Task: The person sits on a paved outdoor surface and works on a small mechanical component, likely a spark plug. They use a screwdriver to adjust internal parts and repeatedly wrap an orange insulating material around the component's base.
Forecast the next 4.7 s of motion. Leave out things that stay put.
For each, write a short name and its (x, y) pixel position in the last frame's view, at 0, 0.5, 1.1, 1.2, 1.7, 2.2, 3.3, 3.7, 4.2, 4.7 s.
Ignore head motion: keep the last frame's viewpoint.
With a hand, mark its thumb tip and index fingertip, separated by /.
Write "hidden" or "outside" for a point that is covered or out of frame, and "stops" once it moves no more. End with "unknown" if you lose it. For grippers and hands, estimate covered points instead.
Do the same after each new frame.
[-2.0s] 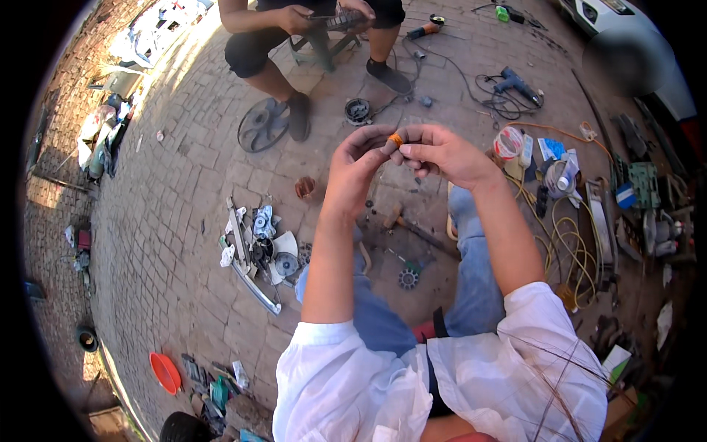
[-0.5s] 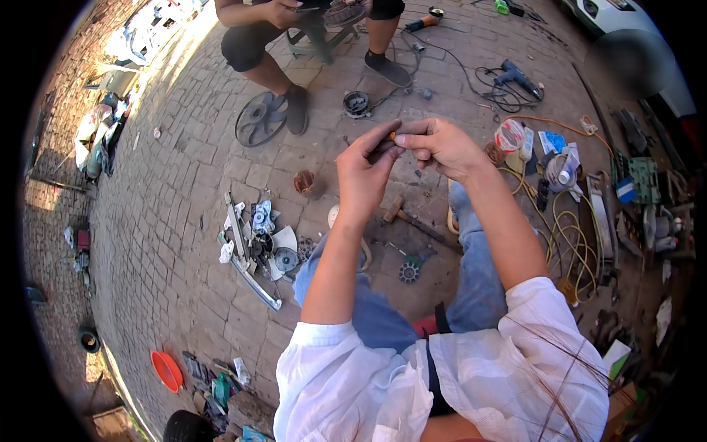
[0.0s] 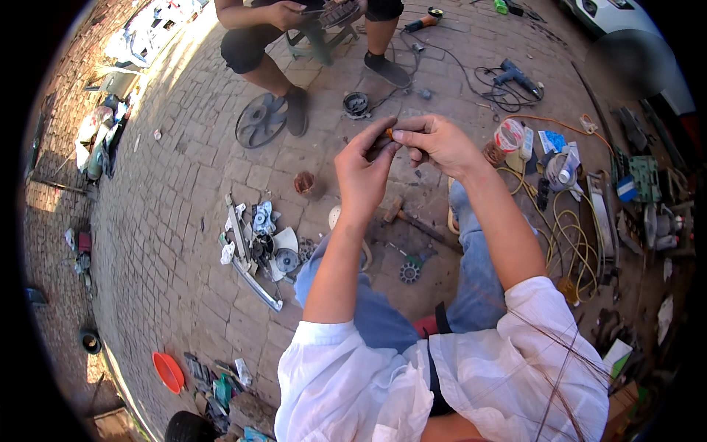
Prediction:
small orange component with thin wire: (390, 134) (392, 128) (392, 128) (394, 129) (392, 126) (390, 123) (395, 129) (397, 145) (394, 141) (395, 149)
left hand: (394, 145)/(389, 121) (399, 140)/(394, 115) (402, 139)/(395, 116) (403, 139)/(396, 116) (402, 139)/(393, 114) (396, 138)/(389, 113) (406, 143)/(396, 116) (410, 157)/(409, 126) (406, 152)/(405, 122) (405, 156)/(408, 130)
right hand: (396, 134)/(387, 136) (402, 126)/(391, 130) (400, 128)/(391, 129) (402, 129)/(394, 130) (401, 130)/(394, 129) (399, 127)/(393, 130) (405, 127)/(396, 129) (405, 138)/(397, 142) stops

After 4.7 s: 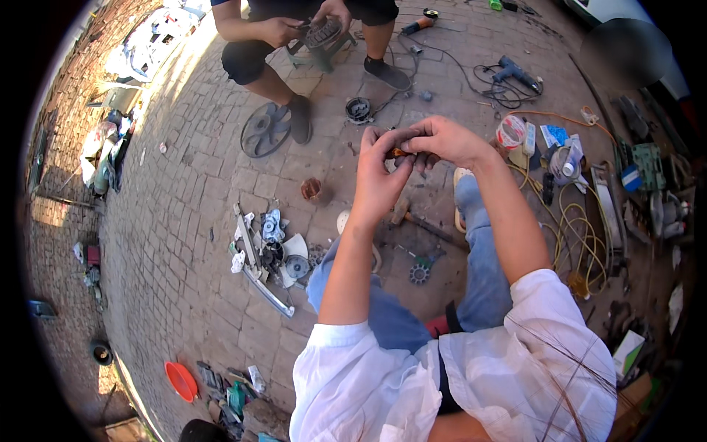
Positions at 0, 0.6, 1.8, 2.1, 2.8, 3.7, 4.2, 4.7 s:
small orange component with thin wire: (398, 151) (385, 140) (396, 146) (394, 140) (387, 149) (386, 154) (396, 175) (363, 148)
left hand: (408, 158)/(409, 132) (375, 136)/(379, 127) (384, 155)/(388, 141) (380, 148)/(385, 133) (380, 152)/(385, 141) (385, 155)/(384, 142) (385, 177)/(383, 159) (357, 152)/(351, 143)
right hand: (405, 147)/(399, 150) (399, 133)/(398, 127) (400, 149)/(399, 150) (401, 139)/(398, 140) (395, 153)/(395, 152) (393, 156)/(395, 156) (398, 144)/(394, 147) (388, 160)/(384, 164)

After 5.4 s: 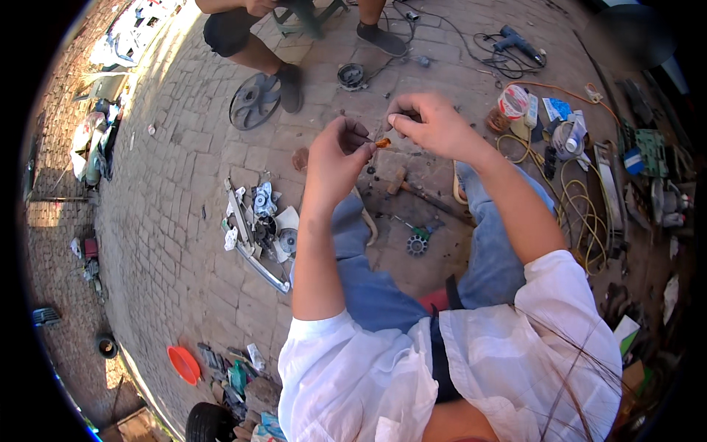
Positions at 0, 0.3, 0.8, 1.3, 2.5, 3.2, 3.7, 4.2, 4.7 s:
small orange component with thin wire: (381, 143) (377, 127) (382, 136) (391, 153) (357, 123) (369, 120) (370, 122) (363, 123) (365, 117)
left hand: (371, 143)/(364, 133) (365, 134)/(360, 117) (368, 134)/(361, 120) (381, 149)/(371, 131) (349, 129)/(347, 113) (361, 125)/(350, 115) stops
right hand: (393, 121)/(392, 126) (388, 127)/(388, 127) (387, 116)/(390, 121) (382, 129)/(388, 137) (387, 129)/(386, 138) (375, 143)/(377, 148) (374, 145)/(378, 147) (374, 134)/(380, 140) (378, 136)/(381, 140)

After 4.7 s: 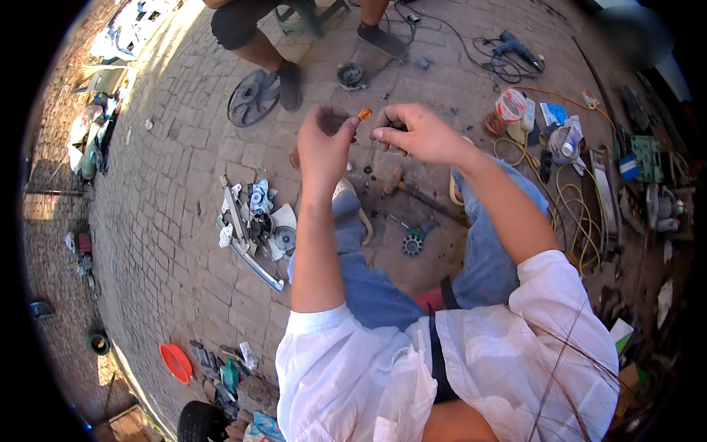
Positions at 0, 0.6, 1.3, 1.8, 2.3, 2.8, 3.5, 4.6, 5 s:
small orange component with thin wire: (363, 115) (378, 127) (361, 143) (380, 160) (368, 140) (376, 135) (381, 139) (361, 108) (365, 112)
left hand: (361, 122)/(350, 117) (365, 131)/(357, 121) (353, 143)/(344, 133) (367, 153)/(359, 138) (362, 140)/(351, 128) (367, 139)/(354, 130) (368, 137)/(357, 127) (354, 116)/(339, 109) (362, 120)/(346, 111)
right hand: (376, 134)/(379, 138) (380, 121)/(381, 124) (366, 132)/(367, 122) (375, 135)/(370, 146) (374, 131)/(376, 142) (381, 120)/(383, 123) (380, 120)/(382, 127) (369, 122)/(375, 139) (377, 119)/(384, 131)

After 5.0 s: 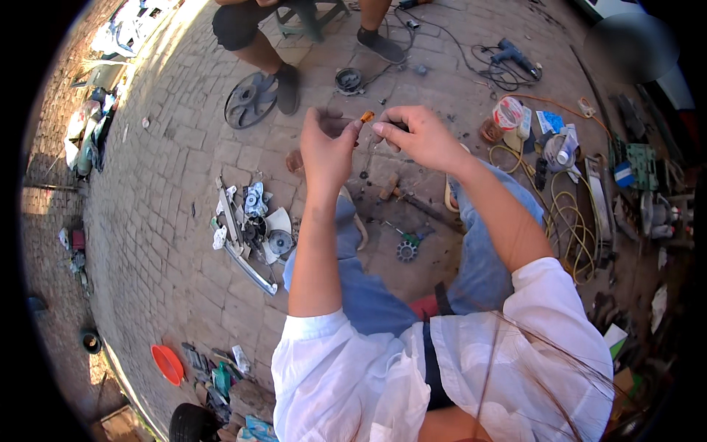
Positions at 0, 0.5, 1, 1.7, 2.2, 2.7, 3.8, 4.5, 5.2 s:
small orange component with thin wire: (366, 117) (369, 112) (368, 117) (382, 142) (387, 148) (380, 138) (356, 120) (363, 112) (386, 137)
left hand: (363, 126)/(347, 116) (364, 125)/(352, 115) (360, 124)/(352, 116) (375, 142)/(365, 129) (378, 147)/(370, 134) (371, 141)/(362, 129) (352, 126)/(339, 116) (357, 121)/(354, 114) (376, 142)/(372, 129)

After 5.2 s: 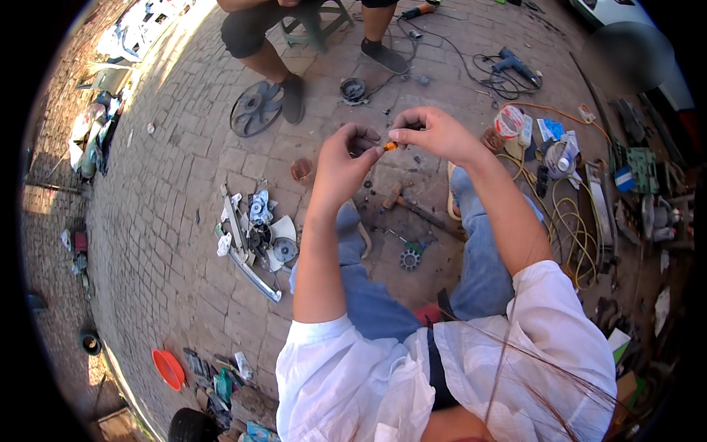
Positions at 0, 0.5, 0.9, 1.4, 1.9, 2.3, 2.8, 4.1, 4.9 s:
small orange component with thin wire: (389, 146) (386, 131) (385, 104) (408, 129) (405, 124) (391, 124) (403, 136) (406, 139) (375, 120)
left hand: (379, 151)/(375, 138) (387, 134)/(382, 129) (381, 107)/(376, 106) (402, 129)/(400, 124) (394, 126)/(393, 122) (385, 127)/(381, 123) (396, 135)/(393, 131) (394, 134)/(391, 130) (374, 121)/(370, 120)
right hand: (390, 137)/(392, 139) (391, 124)/(399, 123) (398, 109)/(404, 107) (411, 110)/(413, 110) (404, 118)/(406, 124) (398, 127)/(405, 127) (403, 116)/(408, 125) (405, 115)/(404, 116) (392, 127)/(388, 136)

